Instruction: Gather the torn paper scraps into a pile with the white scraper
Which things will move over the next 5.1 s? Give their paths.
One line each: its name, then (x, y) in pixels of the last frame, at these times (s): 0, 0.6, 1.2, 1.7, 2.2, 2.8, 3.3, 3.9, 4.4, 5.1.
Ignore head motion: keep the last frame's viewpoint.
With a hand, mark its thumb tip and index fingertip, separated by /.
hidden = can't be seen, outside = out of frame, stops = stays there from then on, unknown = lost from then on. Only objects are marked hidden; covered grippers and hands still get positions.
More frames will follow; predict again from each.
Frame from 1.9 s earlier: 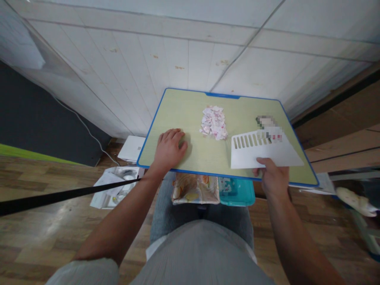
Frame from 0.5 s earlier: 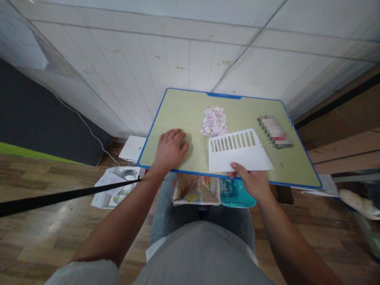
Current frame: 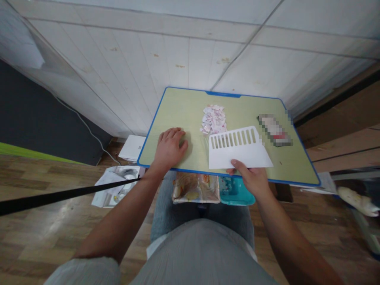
white slotted plastic scraper: (237, 149) (237, 150) (239, 144) (236, 145) (235, 149) (235, 149) (234, 150) (236, 150) (255, 118) (214, 109)
right hand: (230, 159)/(232, 172) (231, 159)/(234, 169) (228, 154)/(229, 164) (227, 155)/(229, 167) (229, 160)/(231, 166) (228, 160)/(230, 167) (228, 161)/(230, 171) (230, 159)/(232, 167) (247, 126)/(248, 128) (213, 118)/(212, 124)

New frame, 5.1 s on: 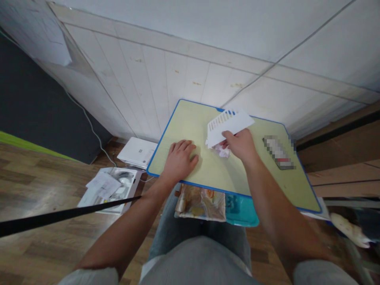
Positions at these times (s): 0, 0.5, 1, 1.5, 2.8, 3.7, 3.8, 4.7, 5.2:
white slotted plastic scraper: (227, 127) (265, 133) (266, 153) (276, 167) (280, 166) (262, 157) (262, 157) (258, 166) (254, 167)
left hand: (195, 155)/(196, 148) (195, 155)/(196, 149) (195, 155)/(196, 148) (195, 153)/(195, 147) (187, 140)/(187, 133) (193, 140)/(194, 136) stops
right hand: (225, 135)/(223, 140) (249, 140)/(249, 143) (253, 158)/(254, 162) (262, 171)/(263, 174) (264, 172)/(267, 174) (248, 163)/(248, 171) (247, 164)/(248, 171) (246, 173)/(248, 183) (243, 176)/(244, 182)

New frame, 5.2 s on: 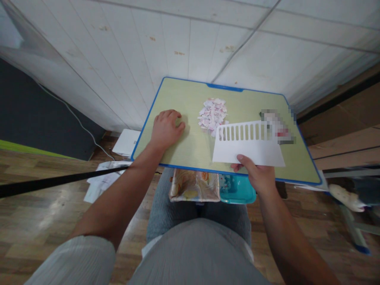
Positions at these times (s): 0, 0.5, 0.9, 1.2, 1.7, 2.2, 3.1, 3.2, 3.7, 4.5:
white slotted plastic scraper: (247, 144) (243, 145) (243, 146) (241, 148) (241, 147) (264, 131) (261, 131) (259, 131) (247, 141) (238, 147)
right hand: (235, 155)/(238, 162) (231, 155)/(236, 169) (232, 158)/(235, 168) (232, 161)/(235, 166) (232, 159)/(237, 164) (246, 139)/(246, 147) (244, 138)/(244, 146) (243, 138)/(243, 145) (235, 150)/(239, 163) (228, 159)/(232, 170)

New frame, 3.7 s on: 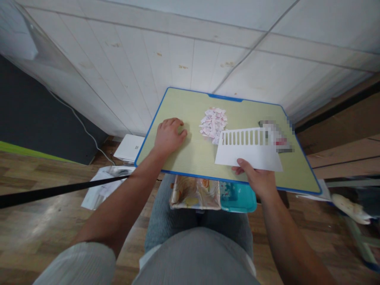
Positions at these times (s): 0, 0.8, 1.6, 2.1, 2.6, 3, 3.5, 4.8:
white slotted plastic scraper: (248, 149) (238, 155) (235, 131) (250, 132) (228, 129) (235, 139) (242, 150) (233, 151)
right hand: (236, 158)/(239, 171) (229, 166)/(233, 178) (224, 140)/(225, 147) (233, 139)/(232, 148) (217, 136)/(218, 144) (225, 150)/(228, 164) (230, 158)/(232, 166) (225, 165)/(228, 165)

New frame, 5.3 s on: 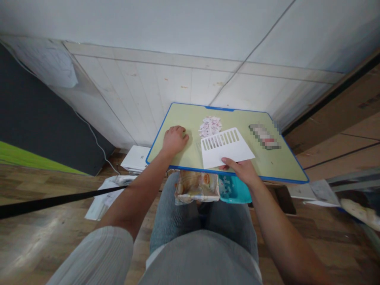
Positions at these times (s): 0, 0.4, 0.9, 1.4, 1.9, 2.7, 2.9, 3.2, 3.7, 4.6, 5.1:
white slotted plastic scraper: (224, 149) (246, 140) (250, 132) (253, 134) (253, 133) (260, 138) (259, 138) (262, 140) (258, 147) (244, 133) (240, 134)
small torn paper scrap: hidden hidden hidden hidden hidden (228, 145) (227, 149) (227, 151) (230, 165) hidden hidden
left hand: (185, 135)/(185, 132) (186, 130)/(185, 129) (190, 122)/(192, 120) (191, 122)/(192, 120) (191, 122)/(192, 120) stops
right hand: (220, 157)/(224, 161) (235, 147)/(238, 147) (240, 141)/(241, 144) (243, 142)/(242, 149) (242, 140)/(242, 146) (247, 144)/(246, 150) (247, 146)/(246, 151) (250, 147)/(249, 151) (249, 155)/(254, 161) (231, 142)/(233, 153) (228, 142)/(230, 153)

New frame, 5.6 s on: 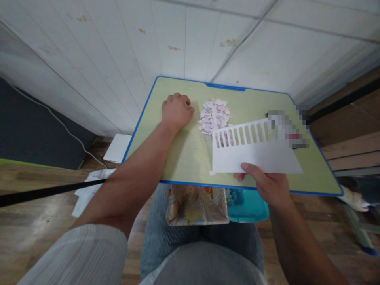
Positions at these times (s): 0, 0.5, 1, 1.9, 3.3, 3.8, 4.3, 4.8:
white slotted plastic scraper: (252, 148) (250, 150) (249, 151) hidden (284, 135) (289, 138) (286, 135) (292, 143)
small torn paper scrap: (212, 173) (212, 181) (213, 184) hidden hidden hidden hidden hidden
small torn paper scrap: hidden hidden hidden hidden (235, 141) (237, 145) (237, 143) (243, 147)
left hand: (189, 109)/(191, 105) (190, 110)/(191, 105) (181, 119)/(180, 108) (176, 120)/(170, 112) (175, 120)/(170, 113) (175, 120)/(170, 113) (175, 122)/(172, 115) (181, 141)/(179, 128)

